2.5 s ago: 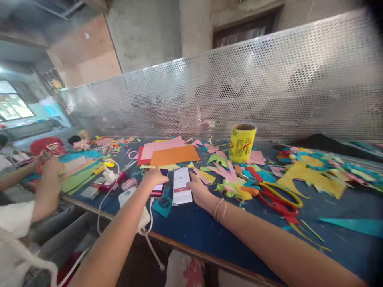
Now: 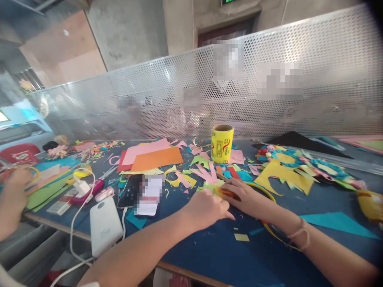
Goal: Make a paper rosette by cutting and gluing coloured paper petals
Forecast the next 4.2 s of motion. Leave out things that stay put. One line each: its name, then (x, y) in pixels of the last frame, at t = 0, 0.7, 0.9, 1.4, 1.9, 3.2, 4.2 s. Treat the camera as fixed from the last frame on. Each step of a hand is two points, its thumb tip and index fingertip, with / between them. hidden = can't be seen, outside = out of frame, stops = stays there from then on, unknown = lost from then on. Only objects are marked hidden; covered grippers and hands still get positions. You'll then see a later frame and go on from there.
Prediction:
green paper rosette with pink tails: (212, 187) (220, 184) (220, 184) (219, 183) (209, 190) (220, 181) (219, 197)
left hand: (235, 219)/(219, 210) (210, 195)/(219, 179) (208, 191)/(208, 172) (181, 165)/(204, 171) (209, 182)/(204, 173) (194, 170)/(196, 166) (217, 192)/(212, 184)
right hand: (223, 196)/(219, 192) (230, 186)/(221, 185) (229, 182)/(225, 185) (234, 186)/(220, 182) (228, 199)/(218, 186) (234, 178)/(233, 171) (224, 185)/(224, 176)

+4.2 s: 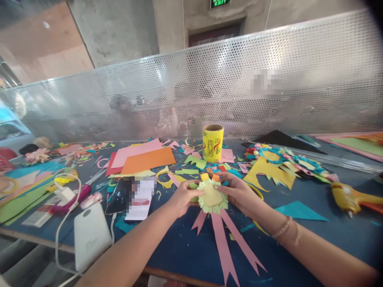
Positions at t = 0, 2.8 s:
left hand: (209, 192)/(204, 184) (204, 187)/(197, 179)

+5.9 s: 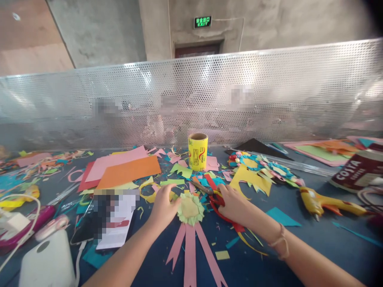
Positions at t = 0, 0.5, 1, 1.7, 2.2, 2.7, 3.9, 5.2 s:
red and yellow scissors: (214, 195) (221, 177) (220, 190) (228, 196) stops
left hand: (178, 198)/(177, 186) (160, 177)/(161, 173) (147, 175)/(171, 168) (176, 207)/(202, 194) (172, 185)/(174, 188) (173, 186)/(172, 187) (174, 188)/(173, 189) (206, 218)/(206, 225)
right hand: (226, 205)/(219, 195) (223, 187)/(223, 174) (226, 195)/(220, 186) (195, 205)/(196, 207) (248, 172)/(242, 175) (235, 201)/(231, 197) (249, 179)/(244, 174) (204, 214)/(204, 200)

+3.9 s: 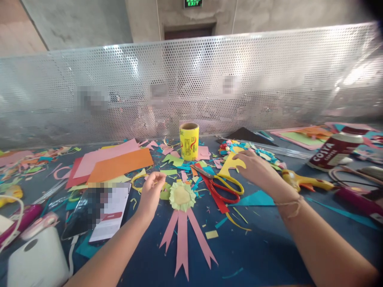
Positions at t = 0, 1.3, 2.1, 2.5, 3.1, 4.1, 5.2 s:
red and yellow scissors: (217, 182) (217, 182) (217, 182) (217, 182) (217, 182) (217, 182) (210, 172)
left hand: (165, 177)/(165, 179) (196, 203)/(196, 209) (194, 205)/(192, 211) (194, 203)/(191, 212) (188, 195)/(189, 204) (167, 177)/(167, 180) (171, 181)/(173, 181)
right hand: (237, 165)/(233, 161) (194, 200)/(194, 187) (192, 207)/(191, 192) (192, 206)/(191, 191) (185, 208)/(185, 206) unknown

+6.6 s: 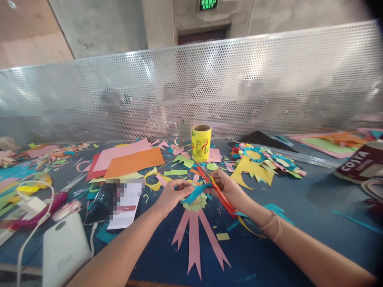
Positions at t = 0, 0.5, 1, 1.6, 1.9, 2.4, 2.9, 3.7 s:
red and yellow scissors: (214, 186) (212, 184) (210, 185) (219, 178) (217, 179) (217, 177) (215, 178) (212, 180)
small teal paper piece: (197, 192) (195, 195) (194, 206) (194, 196) (193, 192) (194, 192) (193, 193) (181, 181)
left hand: (194, 185)/(194, 187) (196, 191)/(194, 191) (197, 195)/(195, 196) (192, 188)/(192, 192) (187, 180)/(188, 186) (190, 184)/(186, 185) (189, 181)/(188, 184) (182, 176)/(180, 182)

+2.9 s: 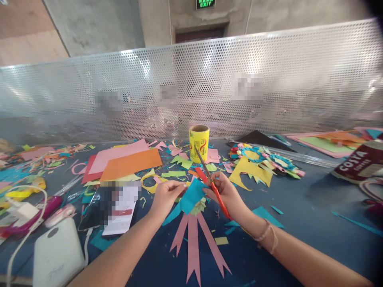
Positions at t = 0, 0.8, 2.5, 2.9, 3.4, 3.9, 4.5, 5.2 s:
red and yellow scissors: (212, 183) (211, 185) (302, 151) (308, 147) (369, 143) (273, 157) (237, 173) (223, 182)
small teal paper piece: (191, 196) (178, 184) (159, 180) stops
teal paper triangle: (265, 216) (265, 216) (275, 207) (270, 198) (233, 188) (233, 188) (233, 188) hidden
red paper strip: (200, 174) (200, 174) (200, 174) (200, 174) (228, 203) (216, 197) (223, 194) (185, 182)
left hand: (186, 184)/(185, 187) (179, 179)/(178, 185) (164, 175)/(153, 160) (283, 209)/(258, 189) (231, 171)/(220, 168) (214, 180)/(206, 172) (222, 162)/(220, 167) (190, 176)/(190, 178)
right hand: (201, 190)/(211, 182) (206, 193)/(214, 182) (262, 150)/(290, 145) (278, 144)/(307, 144) (326, 135)/(344, 138) (252, 155)/(270, 152) (223, 178)/(231, 171) (210, 189)/(217, 177)

